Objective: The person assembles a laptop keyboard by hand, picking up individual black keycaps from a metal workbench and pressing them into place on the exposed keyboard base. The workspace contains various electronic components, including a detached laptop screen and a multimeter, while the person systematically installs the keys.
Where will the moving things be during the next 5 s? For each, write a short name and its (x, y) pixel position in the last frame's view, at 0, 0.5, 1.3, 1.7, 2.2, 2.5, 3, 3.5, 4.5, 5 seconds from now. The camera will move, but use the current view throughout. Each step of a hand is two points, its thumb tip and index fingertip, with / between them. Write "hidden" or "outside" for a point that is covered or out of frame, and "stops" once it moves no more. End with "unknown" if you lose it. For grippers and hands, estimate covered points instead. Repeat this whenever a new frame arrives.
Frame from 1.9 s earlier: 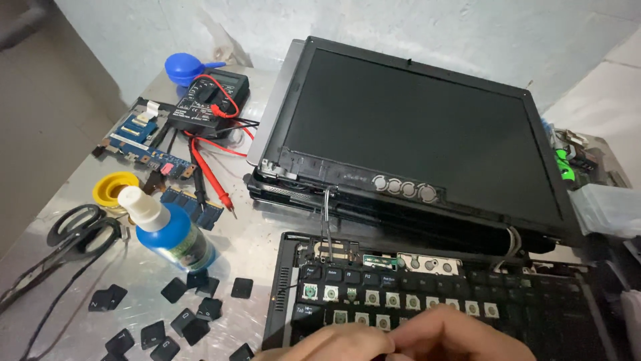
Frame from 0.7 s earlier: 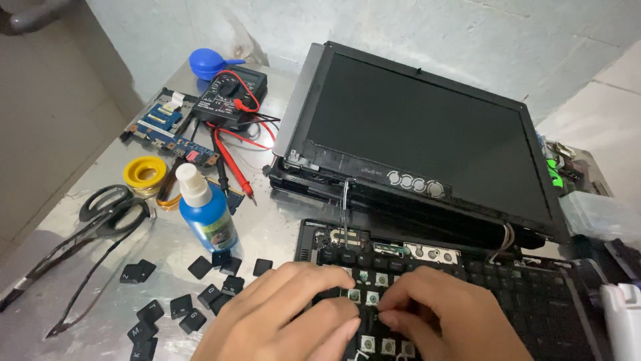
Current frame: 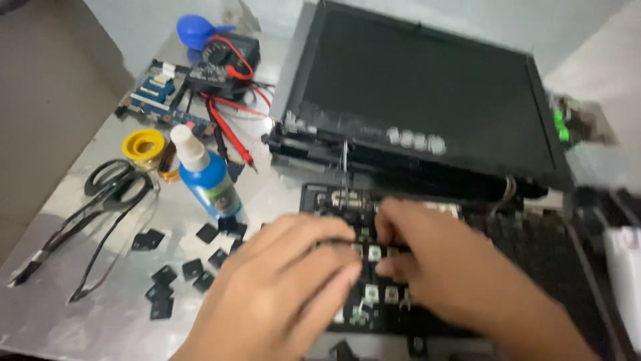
left hand: (353, 270)/(354, 265) (340, 262)/(341, 257) (346, 258)/(347, 257) (357, 273)/(354, 265) (357, 271)/(355, 256) (362, 274)/(353, 260) (360, 275)/(353, 265) (359, 274)/(354, 263) (355, 260)/(352, 256) (350, 280)/(357, 276)
right hand: (386, 272)/(389, 254) (384, 266)/(385, 278) (380, 267)/(398, 257) (380, 264)/(392, 263) (378, 271)/(393, 264) (377, 268)/(395, 266) (377, 267)/(387, 265) (383, 260)/(401, 259) (398, 255)/(405, 257) (392, 306)/(372, 267)

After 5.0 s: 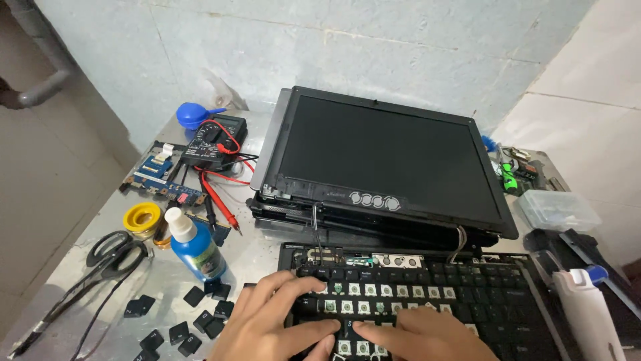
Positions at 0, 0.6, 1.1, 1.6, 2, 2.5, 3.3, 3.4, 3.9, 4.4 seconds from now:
black S keycap: (362, 330) (357, 329) (360, 328) (362, 326) (357, 323) (351, 320) stops
black M keycap: (146, 357) (146, 357) (146, 357) (146, 357) (146, 357) (146, 357) (153, 350) (157, 348) (245, 313) (340, 275)
left hand: (328, 334)/(336, 329) (353, 341)/(340, 335) (343, 334)/(342, 316) (347, 325)/(337, 297) (339, 318)/(345, 308) (297, 327)/(316, 301) outside/(152, 333) (160, 360)/(154, 332) (151, 353)/(158, 339) (321, 297)/(332, 284)
right hand: (377, 359)/(354, 319) (362, 357)/(354, 321) (357, 360)/(356, 320) (366, 349)/(361, 312) (356, 331)/(369, 343) (376, 355)/(360, 312) (391, 332)/(365, 312) (394, 328)/(366, 311) (386, 333)/(359, 320) (351, 288)/(332, 275)

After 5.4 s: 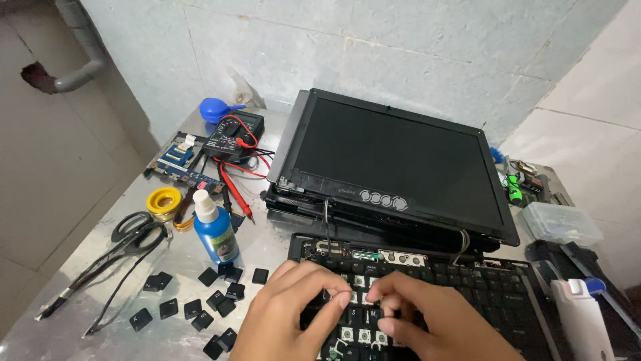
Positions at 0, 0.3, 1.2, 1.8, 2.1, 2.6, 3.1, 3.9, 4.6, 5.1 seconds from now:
left hand: (345, 294)/(348, 295) (355, 304)/(357, 302) (372, 339)/(370, 321) (363, 307)/(353, 306) (360, 305)/(359, 308) (362, 310)/(354, 306) (352, 313)/(351, 305) (355, 315)/(352, 306) (351, 318)/(351, 315) (353, 317)/(353, 312)
right hand: (380, 320)/(373, 309) (375, 315)/(374, 309) (399, 337)/(380, 308) (373, 323)/(397, 353) (379, 341)/(376, 321) (379, 329)/(375, 322) (378, 311)/(379, 316) (372, 310)/(382, 316) stops

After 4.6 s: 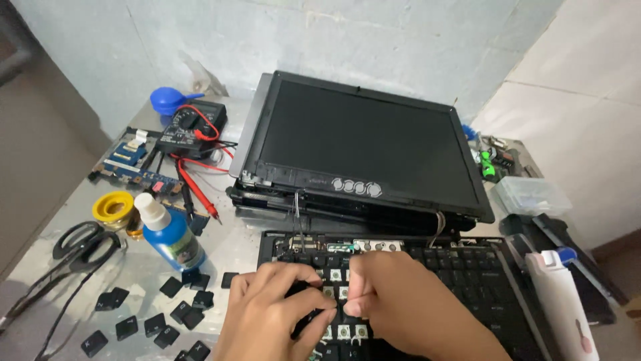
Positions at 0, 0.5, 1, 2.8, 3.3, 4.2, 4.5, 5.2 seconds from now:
black M keycap: (343, 311) (344, 311) (347, 311) hidden hidden (351, 316) stops
left hand: (330, 313)/(330, 311) (332, 313)/(332, 307) (328, 315)/(330, 307) (325, 305)/(318, 281) (305, 288)/(308, 304) (305, 286)/(307, 311) (320, 306)/(323, 297) (320, 298)/(322, 300)
right hand: (355, 303)/(365, 309) (352, 304)/(366, 310) (353, 301)/(364, 306) (344, 307)/(369, 326) (370, 307)/(363, 311) (361, 323)/(355, 307) (349, 322)/(346, 307) (361, 328)/(350, 304)

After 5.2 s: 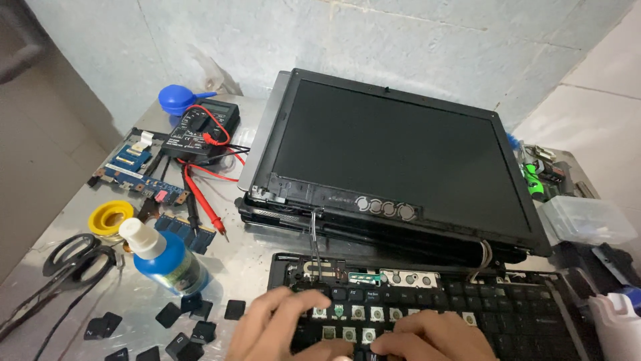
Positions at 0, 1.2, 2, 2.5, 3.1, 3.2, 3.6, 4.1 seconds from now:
black X keycap: hidden outside (362, 359) hidden hidden hidden (375, 358) (398, 351)
left hand: (340, 341)/(342, 343) outside outside (350, 348)/(351, 348) (356, 341)/(354, 352) (357, 341)/(354, 352) (369, 344)/outside (378, 341)/(380, 339)
right hand: outside/(372, 338) outside outside/(352, 345) outside/(382, 333) outside outside outside/(372, 345) (406, 350)/(403, 341)

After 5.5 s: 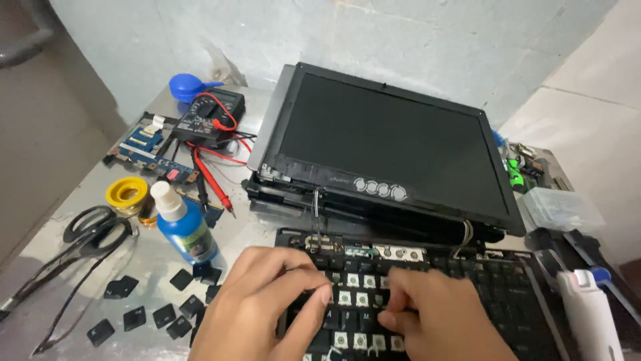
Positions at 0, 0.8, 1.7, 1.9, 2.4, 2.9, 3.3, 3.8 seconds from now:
black X keycap: (385, 320) (373, 319) (373, 314) stops
left hand: (325, 287)/(328, 289) (357, 318)/(354, 312) (367, 313)/(357, 303) stops
right hand: (390, 314)/(406, 315) (380, 316)/(398, 320) (373, 303)/(396, 317) (380, 310)/(394, 317) (378, 309)/(389, 315) (392, 314)/(391, 324) (379, 310)/(392, 315) (376, 311)/(389, 311)

